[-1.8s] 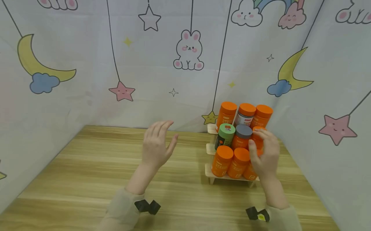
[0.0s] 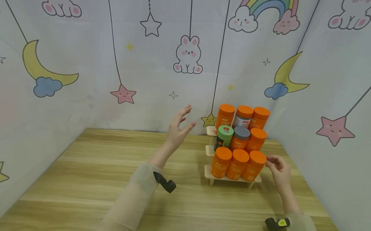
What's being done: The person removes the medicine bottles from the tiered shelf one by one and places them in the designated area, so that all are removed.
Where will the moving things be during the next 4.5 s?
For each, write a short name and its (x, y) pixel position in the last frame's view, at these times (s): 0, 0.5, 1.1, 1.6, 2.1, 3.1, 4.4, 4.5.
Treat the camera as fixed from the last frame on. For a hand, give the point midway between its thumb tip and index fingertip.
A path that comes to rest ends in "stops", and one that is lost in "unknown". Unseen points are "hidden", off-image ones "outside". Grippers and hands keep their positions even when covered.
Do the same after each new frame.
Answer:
slim orange medicine bottle: (225, 117) (225, 117) (225, 117) (225, 117) (225, 117) (207, 116) (195, 148) (196, 150)
left hand: (190, 114) (196, 107) (207, 102) (218, 107) (221, 113) (202, 109) (192, 143) (192, 144)
right hand: (260, 158) (258, 164) (255, 169) (252, 171) stops

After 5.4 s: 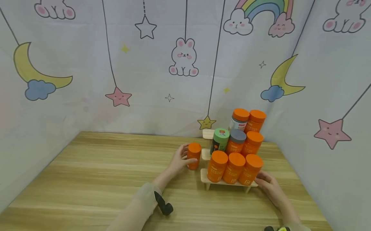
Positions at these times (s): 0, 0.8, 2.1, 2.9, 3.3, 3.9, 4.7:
white-labeled bottle with orange cap: (239, 121) (239, 121) (239, 121) (239, 121) (239, 121) (238, 120) (214, 117)
left hand: (190, 150) (190, 145) (213, 109) (235, 109) (237, 112) (236, 114) (210, 108)

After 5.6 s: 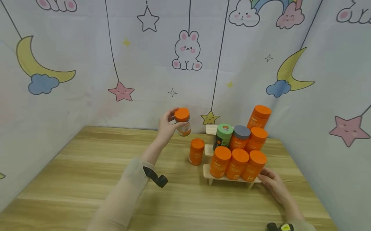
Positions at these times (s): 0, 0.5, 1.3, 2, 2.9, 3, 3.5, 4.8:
white-labeled bottle with orange cap: (183, 122) (180, 136) (182, 150) stops
left hand: (179, 114) (178, 129) (179, 142) (179, 143) (181, 141) (183, 138) (194, 120) (242, 102)

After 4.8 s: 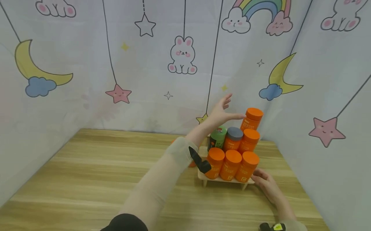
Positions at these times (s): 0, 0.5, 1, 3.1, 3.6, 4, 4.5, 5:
orange medicine bottle: (252, 121) (252, 121) (252, 120) (197, 105) (173, 115) (164, 127) (162, 140) (163, 150)
left hand: (234, 104) (251, 108) (251, 115) (195, 99) (171, 109) (162, 121) (159, 134) (161, 142)

